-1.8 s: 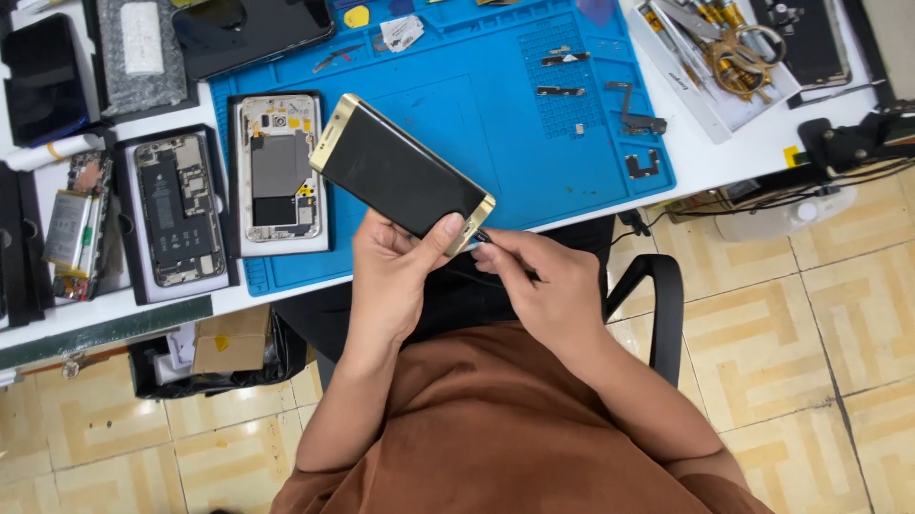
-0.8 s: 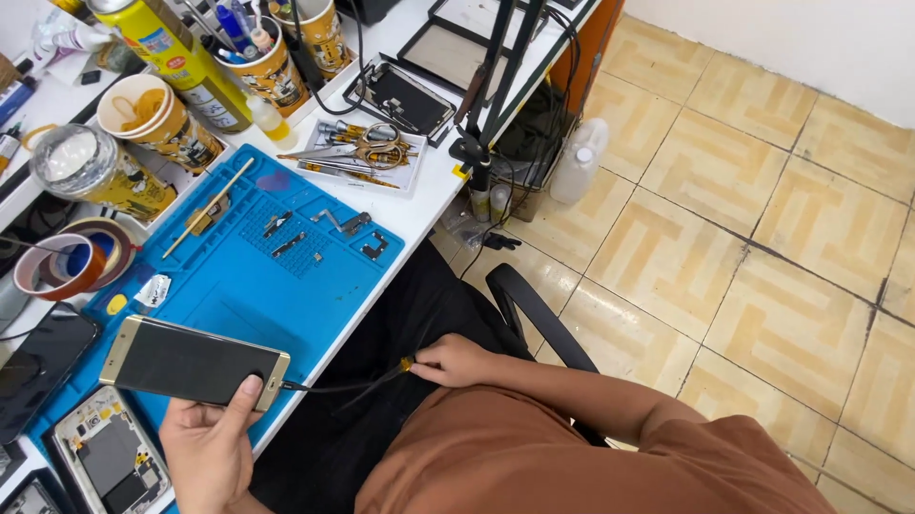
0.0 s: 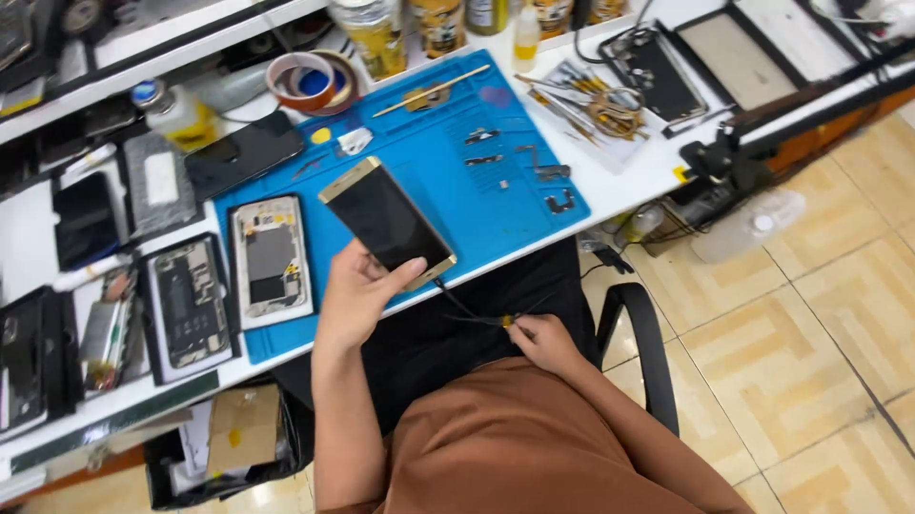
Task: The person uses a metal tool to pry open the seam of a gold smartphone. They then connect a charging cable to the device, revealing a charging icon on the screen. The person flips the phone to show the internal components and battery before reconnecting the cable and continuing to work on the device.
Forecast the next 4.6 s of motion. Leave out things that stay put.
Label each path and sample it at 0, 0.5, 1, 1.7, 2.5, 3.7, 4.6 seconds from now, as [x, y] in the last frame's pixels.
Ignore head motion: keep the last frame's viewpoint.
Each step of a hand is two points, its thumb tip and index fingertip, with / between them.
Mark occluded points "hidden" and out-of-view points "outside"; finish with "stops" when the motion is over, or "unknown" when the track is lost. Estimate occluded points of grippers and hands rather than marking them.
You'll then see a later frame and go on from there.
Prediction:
gold smartphone: [387, 224] [384, 222] [386, 223] [385, 223] [388, 224] [385, 208] [373, 209]
black charging cable: [483, 320] [483, 319] [480, 319] [481, 320] [481, 318] [469, 266] [457, 279]
left hand: [421, 260]/[404, 233] [414, 262]/[399, 233] [415, 264]/[402, 231] [420, 264]/[400, 236] [424, 268]/[406, 226] [424, 243]/[406, 206] [409, 234]/[397, 221]
right hand: [512, 325]/[520, 343] [511, 325]/[524, 344] [510, 324]/[519, 343] [512, 325]/[531, 345] [513, 326]/[529, 346] [454, 268]/[463, 253] [444, 266]/[444, 257]

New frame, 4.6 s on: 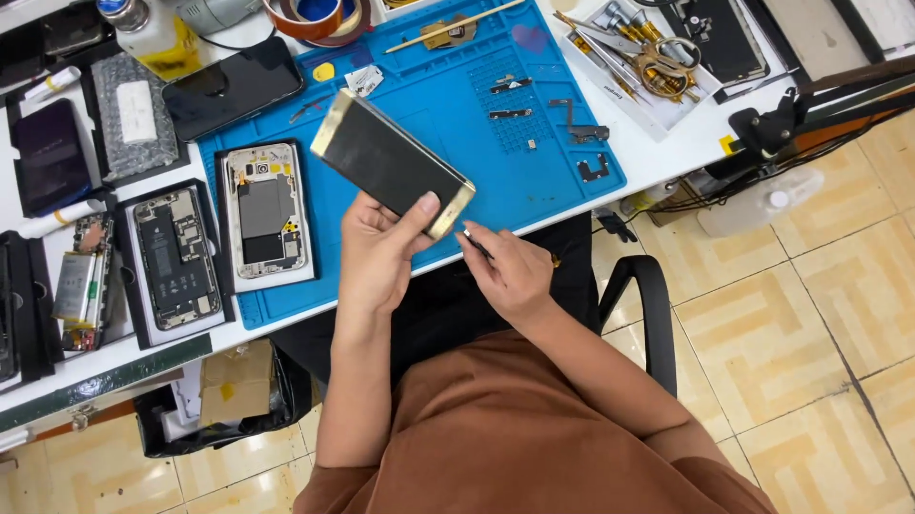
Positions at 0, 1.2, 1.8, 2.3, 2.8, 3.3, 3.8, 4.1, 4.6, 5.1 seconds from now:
gold smartphone: [392, 164] [390, 161] [390, 157] [385, 154] [380, 155] [380, 156] [386, 159] [404, 164] [425, 171] [430, 174]
black charging cable: [480, 248] [486, 242] [463, 216] [455, 209] [450, 208] [450, 209] [475, 225] [501, 262] [518, 279] [518, 279]
left hand: [432, 197]/[419, 180] [421, 191]/[414, 180] [434, 192]/[417, 170] [432, 193]/[416, 167] [430, 191]/[414, 166] [429, 194]/[414, 170] [434, 200]/[419, 171] [445, 209]/[429, 177] [468, 219]/[449, 185] [471, 225]/[454, 187]
right hand: [467, 234]/[469, 223] [459, 229]/[451, 207] [465, 222]/[460, 209] [456, 220]/[454, 204] [457, 214]/[448, 197] [455, 214]/[450, 204] [455, 219]/[460, 197] [521, 279]/[514, 275] [568, 298]/[581, 321] [568, 296]/[581, 321]

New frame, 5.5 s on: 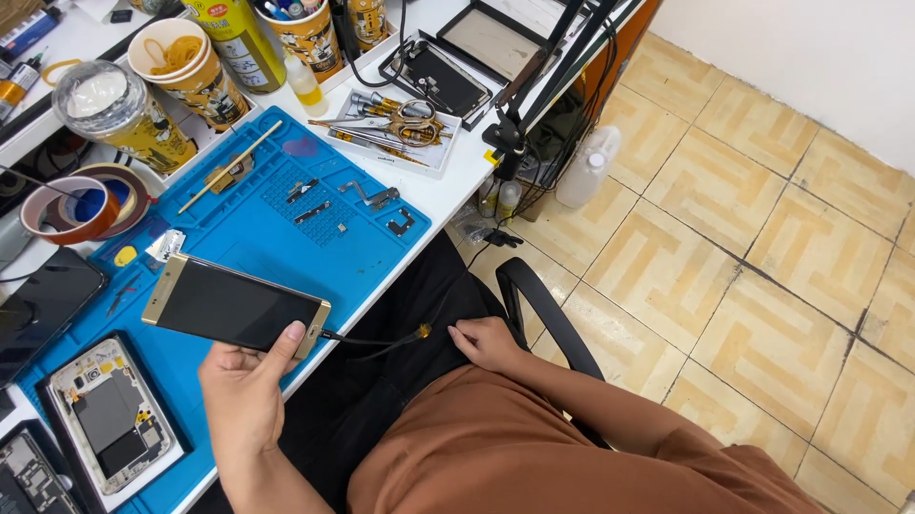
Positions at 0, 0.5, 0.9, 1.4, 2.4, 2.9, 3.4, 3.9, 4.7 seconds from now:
gold smartphone: [236, 307] [235, 308] [237, 308] [257, 327] [234, 351] [196, 412] [229, 407] [228, 424] [226, 417]
black charging cable: [396, 341] [396, 341] [396, 341] [356, 315] hidden hidden [296, 447] [297, 459] [318, 472]
left hand: [296, 330]/[272, 311] [295, 331]/[270, 308] [298, 330]/[275, 308] [316, 352]/[305, 335] [273, 369]/[208, 335] [182, 423]/[210, 402] [186, 434]/[196, 390] [170, 430]/[183, 417] [178, 415]/[196, 399]
right hand: [452, 330]/[474, 346] [452, 331]/[472, 346] [452, 334]/[475, 348] [323, 351]/[306, 314] [288, 351]/[273, 347] [237, 429]/[236, 423] [286, 391]/[272, 364] [283, 409]/[269, 386] [268, 418]/[262, 389]

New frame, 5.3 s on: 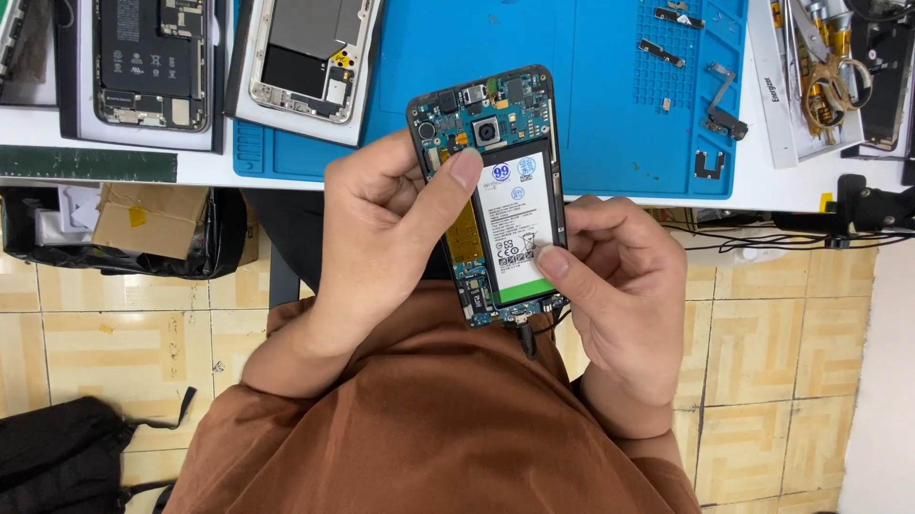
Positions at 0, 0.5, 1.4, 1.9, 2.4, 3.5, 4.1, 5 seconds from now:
gold smartphone: [490, 197] [489, 204] [488, 211] [478, 170] [479, 252] [555, 68] [552, 93] [555, 97]
black charging cable: [530, 343] [523, 327] [520, 323] [535, 297] [614, 321] [578, 256] [582, 287] [582, 287]
left hand: [469, 165]/[485, 163] [483, 211]/[485, 175] [493, 236]/[480, 201] [369, 228]/[458, 115] [574, 267]/[567, 206] [566, 144]/[567, 74] [558, 170]/[565, 104] [561, 174]/[566, 116]
right hand: [542, 259]/[564, 224] [544, 265]/[568, 231] [544, 269]/[565, 236] [541, 238]/[526, 212] [566, 240]/[494, 180] [633, 261]/[651, 240] [607, 269]/[598, 298] [607, 268]/[598, 297]

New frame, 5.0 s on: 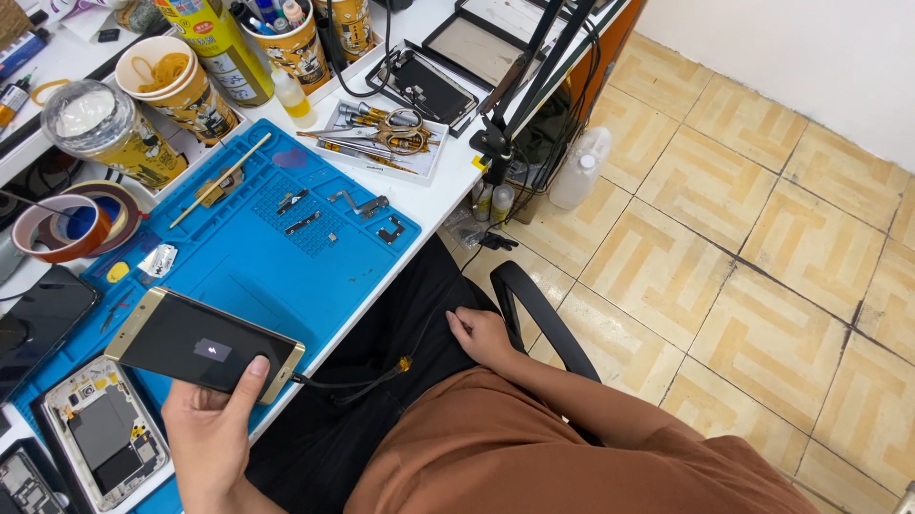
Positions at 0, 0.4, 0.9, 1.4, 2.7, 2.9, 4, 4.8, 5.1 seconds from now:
gold smartphone: [204, 347] [206, 348] [206, 346] [209, 347] [203, 349] [204, 350] [189, 359] [195, 352] [195, 353]
black charging cable: [377, 380] [377, 380] [377, 380] [362, 386] [370, 386] [370, 386] [359, 390] [377, 380] [377, 380]
left hand: [261, 364]/[234, 338] [263, 366]/[237, 342] [263, 365]/[234, 339] [256, 370]/[229, 343] [258, 368]/[236, 351] [258, 367]/[235, 351] [235, 379]/[209, 348] [243, 372]/[220, 342] [243, 373]/[217, 341]

